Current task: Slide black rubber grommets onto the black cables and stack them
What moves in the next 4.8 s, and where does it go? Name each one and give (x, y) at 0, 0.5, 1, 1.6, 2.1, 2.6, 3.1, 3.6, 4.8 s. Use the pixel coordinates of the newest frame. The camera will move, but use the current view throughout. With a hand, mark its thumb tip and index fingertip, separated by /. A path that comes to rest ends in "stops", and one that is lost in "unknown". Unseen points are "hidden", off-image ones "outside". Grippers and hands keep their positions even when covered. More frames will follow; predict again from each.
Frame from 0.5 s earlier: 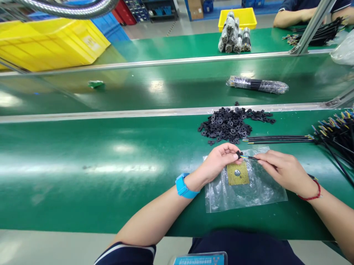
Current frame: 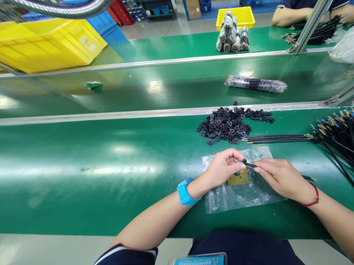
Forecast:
black cable with coloured wire ends: (277, 171) (270, 176) (277, 169) outside hidden hidden hidden hidden hidden
black cable with coloured wire ends: hidden hidden hidden hidden (277, 141) (274, 156) (281, 166) (278, 166) (274, 159)
black rubber grommet: (244, 161) (249, 172) (249, 163) hidden hidden hidden hidden hidden hidden
black rubber grommet: hidden hidden hidden hidden hidden (227, 144) (228, 146) (236, 152) (238, 156)
left hand: (248, 168)/(242, 162) (250, 175)/(249, 174) (251, 168)/(246, 167) (223, 147)/(225, 142) (209, 145)/(213, 143) (226, 147)/(227, 142) (228, 149)/(230, 144) (237, 153)/(237, 149) (240, 156)/(240, 154)
right hand: (256, 168)/(254, 172) (251, 174)/(261, 186) (256, 168)/(253, 169) (331, 129)/(332, 126) (282, 141)/(278, 137) (263, 155)/(256, 154) (260, 163)/(251, 162) (262, 162)/(252, 158) (265, 159)/(256, 153)

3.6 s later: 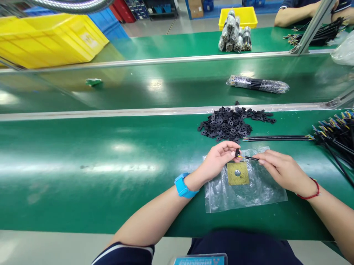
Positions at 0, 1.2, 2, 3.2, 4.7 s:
black cable with coloured wire ends: (279, 166) (276, 160) (274, 164) (274, 173) hidden
black rubber grommet: (237, 152) (240, 156) (244, 157) (251, 166) hidden
left hand: (238, 153)/(239, 149) (241, 156)/(241, 154) (245, 161)/(242, 158) (251, 170)/(251, 169) (227, 150)/(228, 152)
right hand: (263, 162)/(254, 158) (266, 160)/(258, 154) (258, 164)/(254, 161) (254, 168)/(255, 178) (270, 142)/(269, 143)

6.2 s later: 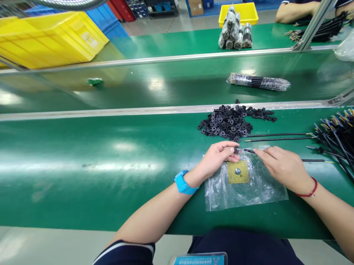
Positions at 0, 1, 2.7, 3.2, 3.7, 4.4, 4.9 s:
black cable with coloured wire ends: (285, 157) (277, 165) hidden hidden hidden hidden hidden
black cable with coloured wire ends: (279, 139) (279, 139) (279, 139) (280, 140) (279, 162) (277, 160) (281, 163)
black rubber grommet: (236, 150) (246, 159) hidden hidden hidden hidden hidden
black rubber grommet: hidden hidden hidden (230, 138) (227, 141) (239, 151) (240, 152)
left hand: (235, 149)/(238, 146) (246, 162)/(244, 158) (223, 139)/(227, 133) (227, 145)/(234, 141) (228, 142)/(230, 141) (240, 151)/(241, 149) (241, 153)/(240, 150)
right hand: (263, 157)/(255, 152) (256, 165)/(252, 168) unknown

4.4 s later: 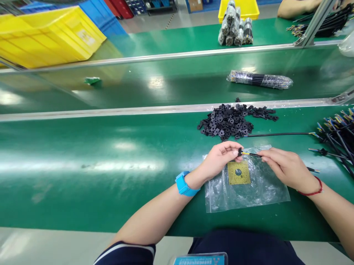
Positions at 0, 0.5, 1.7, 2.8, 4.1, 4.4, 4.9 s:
black cable with coloured wire ends: (279, 161) (284, 164) (279, 173) hidden hidden hidden hidden
black cable with coloured wire ends: (279, 134) (279, 134) (279, 134) (279, 134) (290, 163) (280, 165) (279, 165)
black rubber grommet: (240, 152) (241, 152) (252, 165) hidden hidden hidden hidden
black rubber grommet: hidden hidden hidden hidden (223, 147) (235, 152) (236, 151)
left hand: (240, 152)/(242, 150) (242, 154)/(241, 150) (250, 167)/(253, 165) (226, 144)/(227, 142) (225, 150)/(229, 147) (236, 150)/(238, 147) (237, 150)/(238, 148)
right hand: (266, 159)/(257, 155) (262, 163)/(255, 160) (256, 167)/(255, 174) unknown

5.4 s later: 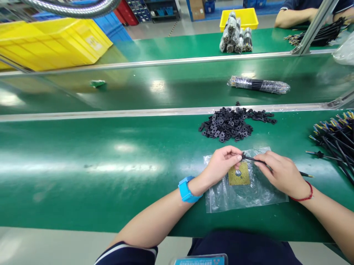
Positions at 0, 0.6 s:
black cable with coloured wire ends: (277, 166) (275, 174)
black rubber grommet: (243, 156) (251, 170)
left hand: (244, 158)/(242, 155) (248, 171)/(252, 172)
right hand: (258, 164)/(254, 160) (255, 170)/(258, 178)

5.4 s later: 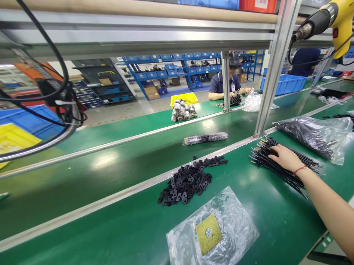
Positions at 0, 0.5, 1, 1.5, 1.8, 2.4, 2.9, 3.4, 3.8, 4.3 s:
plastic-wrapped cable bundle: (205, 138) (205, 138) (205, 138) (206, 139) (207, 142) (171, 200) (187, 184) (189, 197) (183, 196) (172, 204)
pile of black cables: (283, 162) (284, 161) (254, 159) stops
right hand: (270, 154)/(270, 150) (268, 151)/(270, 145) (259, 143)/(261, 133) (213, 138)/(213, 134) (209, 141)/(213, 144) (186, 181)/(180, 211) (196, 177)/(197, 158) (197, 173)/(200, 158) (198, 169)/(206, 172) (207, 156)/(212, 160)

